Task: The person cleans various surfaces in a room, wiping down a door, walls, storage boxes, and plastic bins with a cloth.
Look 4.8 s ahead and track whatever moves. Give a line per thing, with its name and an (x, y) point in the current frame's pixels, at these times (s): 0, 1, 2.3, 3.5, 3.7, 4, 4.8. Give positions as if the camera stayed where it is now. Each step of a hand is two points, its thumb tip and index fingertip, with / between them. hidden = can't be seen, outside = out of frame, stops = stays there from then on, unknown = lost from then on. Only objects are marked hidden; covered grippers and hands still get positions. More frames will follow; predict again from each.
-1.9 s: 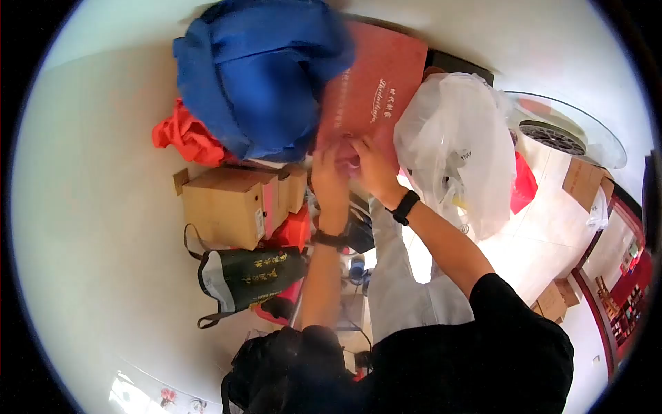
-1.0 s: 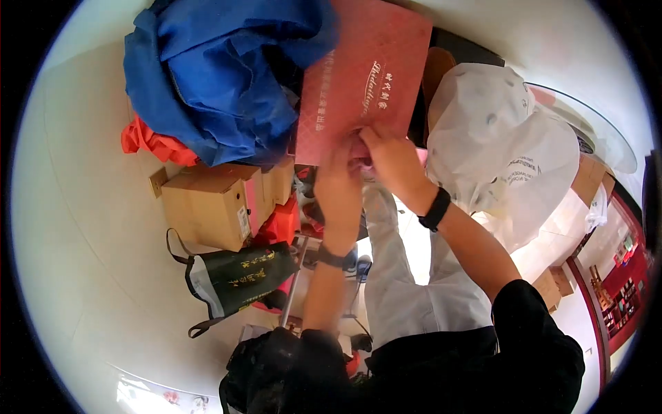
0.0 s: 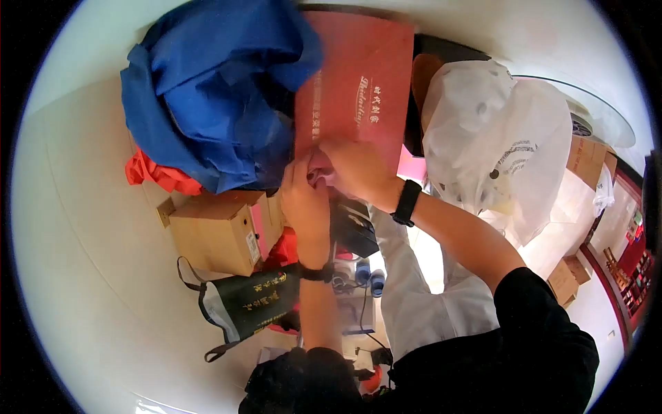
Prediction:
pink cloth: (320, 168) (387, 35) (355, 135) (564, 296) (569, 316) (565, 338) (528, 329)
left hand: (312, 179)/(305, 155) (382, 48)/(380, 17) (356, 143)/(351, 110) (549, 305)/(575, 291) (552, 324)/(577, 310) (551, 348)/(577, 335) (520, 345)/(534, 335)
right hand: (329, 169)/(327, 150) (395, 39)/(397, 30) (364, 129)/(365, 103) (558, 300)/(574, 286) (565, 324)/(581, 307) (558, 345)/(574, 327) (526, 326)/(529, 312)

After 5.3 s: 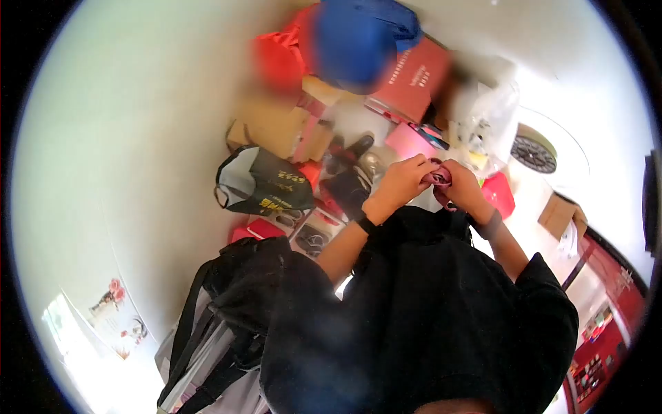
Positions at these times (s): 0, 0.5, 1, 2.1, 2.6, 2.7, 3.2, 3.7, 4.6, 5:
pink cloth: (439, 175) (274, 121) (77, 127) (84, 76) (123, 101) (109, 105) (133, 33) (130, 40) outside (129, 18)
left hand: (432, 183)/(437, 166) (272, 137)/(249, 115) (86, 133)/(74, 136) (83, 87)/(74, 88) (123, 109)/(117, 107) (107, 115)/(101, 113) (115, 50)/(112, 44) (126, 54)/(121, 46) (184, 1)/outside (130, 31)/(120, 26)
right hand: (438, 184)/(441, 170) (294, 122)/(276, 105) (87, 118)/(72, 124) (95, 74)/(79, 71) (128, 92)/(116, 94) (108, 97)/(95, 99) (125, 30)/(116, 27) (137, 38)/(125, 31) outside (137, 9)/(123, 11)

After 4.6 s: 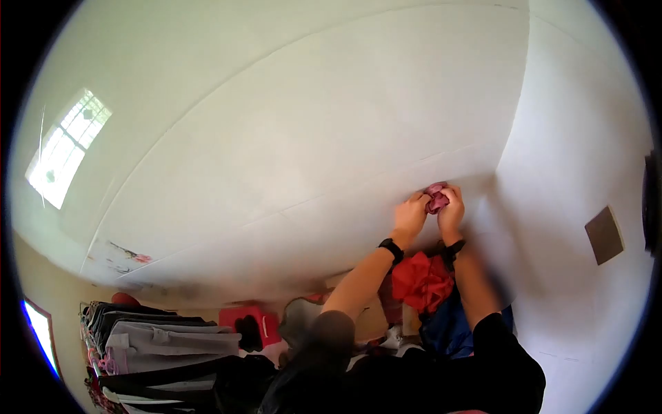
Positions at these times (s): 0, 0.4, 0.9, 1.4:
pink cloth: (437, 197) (386, 184) (335, 191) (372, 324)
left hand: (423, 205)/(427, 200) (373, 198)/(374, 182) (327, 204)/(324, 195) (371, 335)/(367, 332)
right hand: (443, 196)/(440, 189) (398, 182)/(390, 167) (348, 186)/(337, 178) (375, 325)/(371, 320)

